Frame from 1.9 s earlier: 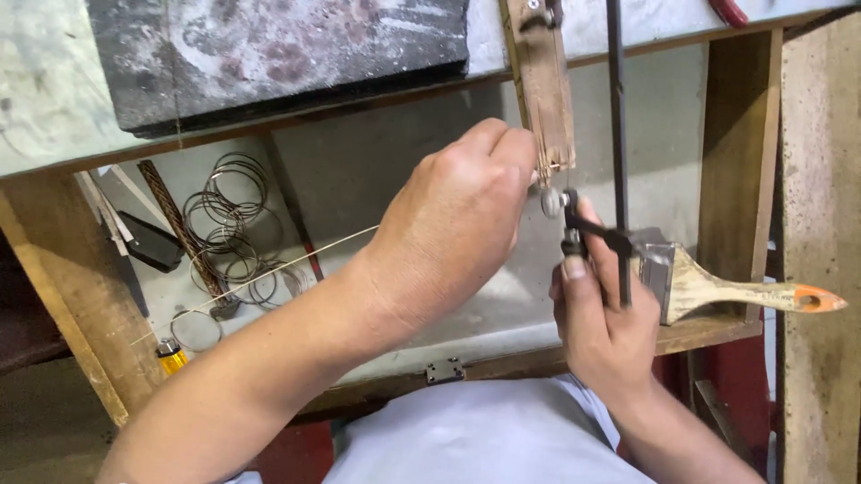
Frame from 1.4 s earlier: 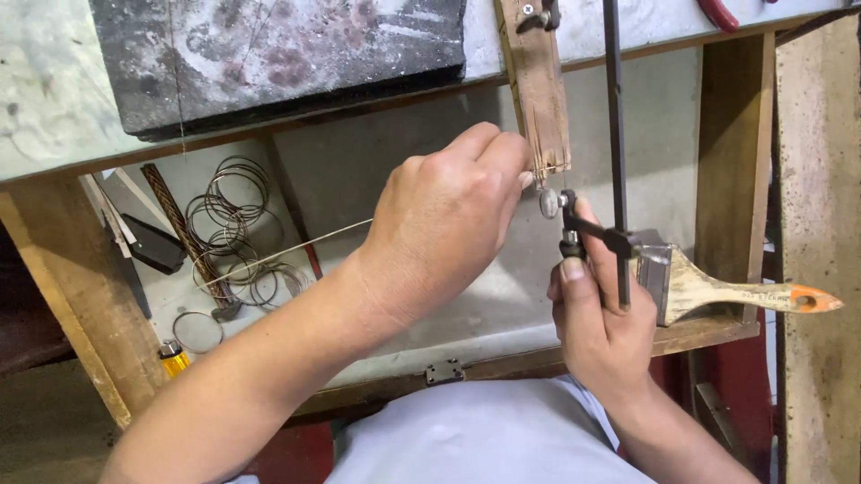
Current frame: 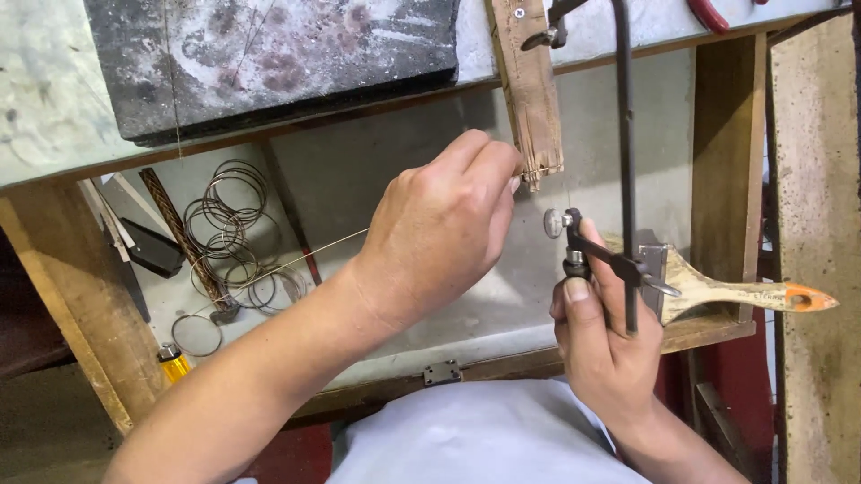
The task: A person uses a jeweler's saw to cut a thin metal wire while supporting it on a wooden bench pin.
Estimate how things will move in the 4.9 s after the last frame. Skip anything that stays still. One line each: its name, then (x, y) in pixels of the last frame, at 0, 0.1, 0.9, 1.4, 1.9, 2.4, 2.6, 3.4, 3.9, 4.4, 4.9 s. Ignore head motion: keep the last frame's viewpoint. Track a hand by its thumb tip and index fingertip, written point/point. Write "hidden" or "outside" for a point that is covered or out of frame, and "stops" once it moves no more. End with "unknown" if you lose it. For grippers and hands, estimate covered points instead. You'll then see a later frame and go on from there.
black jeweler's saw: (628, 181) (649, 182) (601, 200) (602, 200) (598, 171) (603, 197) (600, 160) (605, 167) (612, 180) (636, 200) (604, 206)
right hand: (579, 287)/(592, 227) (585, 290)/(601, 230) (573, 301)/(579, 244) (570, 298)/(577, 244) (565, 281)/(573, 226) (574, 292)/(581, 236) (569, 264)/(577, 205) (571, 269)/(580, 210) (577, 287)/(588, 229) (589, 305)/(602, 247) (574, 307)/(581, 250)

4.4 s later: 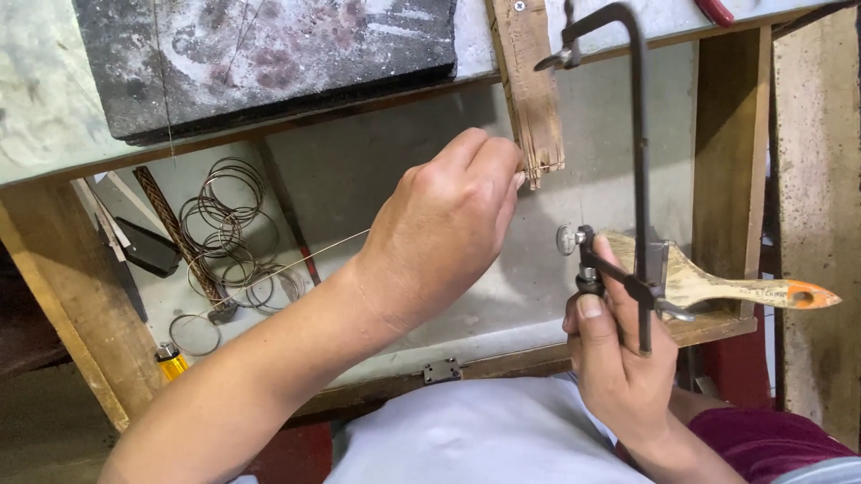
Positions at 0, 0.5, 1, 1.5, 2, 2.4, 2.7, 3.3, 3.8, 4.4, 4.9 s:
black jeweler's saw: (640, 198) (607, 204) (608, 202) (597, 172) (608, 194) (612, 152) (630, 181) (649, 193) (612, 197) (605, 196) (605, 190)
right hand: (592, 304)/(605, 246) (577, 306)/(584, 249) (574, 302)/(581, 249) (570, 277)/(577, 222) (576, 284)/(581, 230) (572, 264)/(580, 205) (583, 287)/(593, 228) (590, 298)/(602, 240) (578, 299)/(585, 242) (574, 296)/(581, 243) (572, 288)/(582, 233)

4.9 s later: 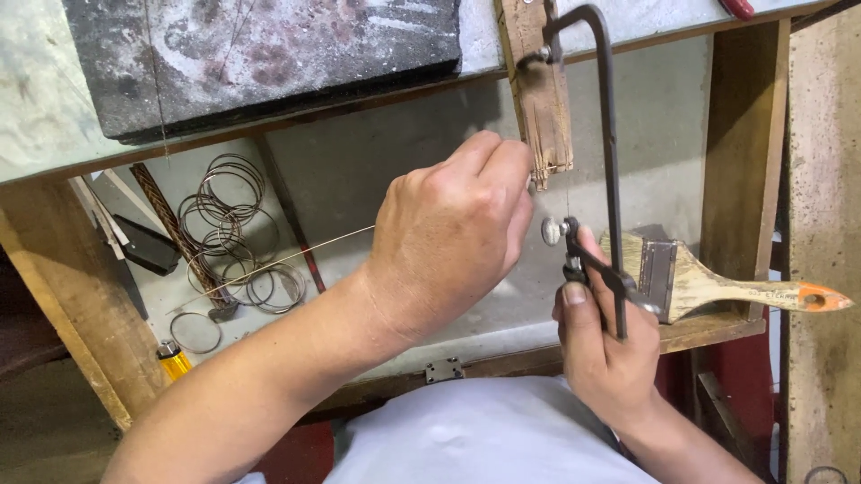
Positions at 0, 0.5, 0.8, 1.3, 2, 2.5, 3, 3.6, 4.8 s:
black jeweler's saw: (612, 188) (625, 169) (620, 161) (642, 185) (623, 202) (620, 202) (613, 169) (615, 160) (634, 197)
right hand: (577, 289)/(587, 233) (578, 278)/(589, 218) (580, 270)/(589, 210) (589, 290)/(603, 229) (585, 306)/(593, 251) (580, 304)/(589, 249) (576, 277)/(584, 219) (578, 272)/(585, 215) (590, 301)/(598, 243)

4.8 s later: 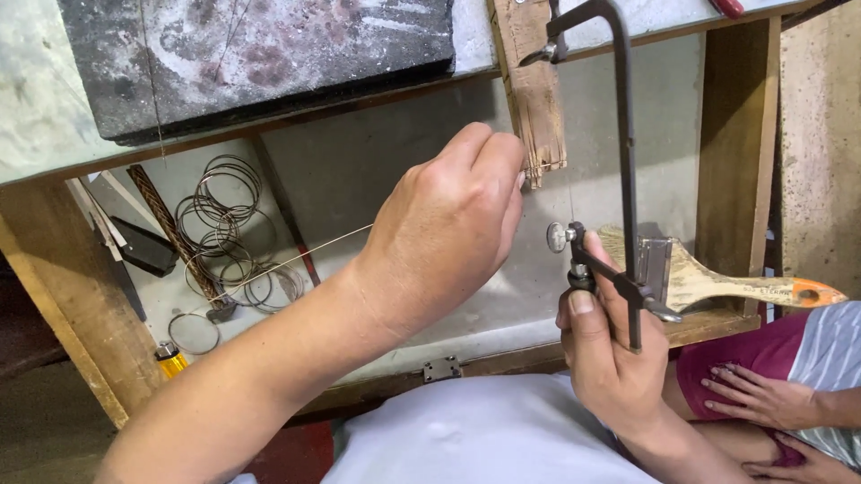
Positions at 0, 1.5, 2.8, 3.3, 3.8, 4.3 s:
black jeweler's saw: (628, 195) (607, 177) (638, 202) (612, 199) (611, 201) (605, 186)
right hand: (586, 298)/(593, 241) (572, 283)/(581, 225) (585, 307)/(597, 249) (577, 302)/(585, 246) (574, 303)/(583, 248) (573, 289)/(583, 232)

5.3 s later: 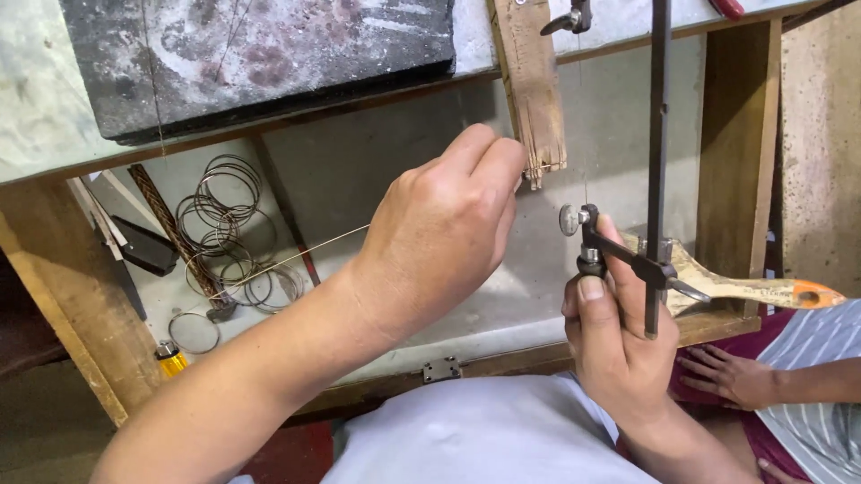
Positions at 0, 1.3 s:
black jeweler's saw: (657, 179) (618, 196)
right hand: (591, 284)/(607, 224) (577, 299)/(587, 241)

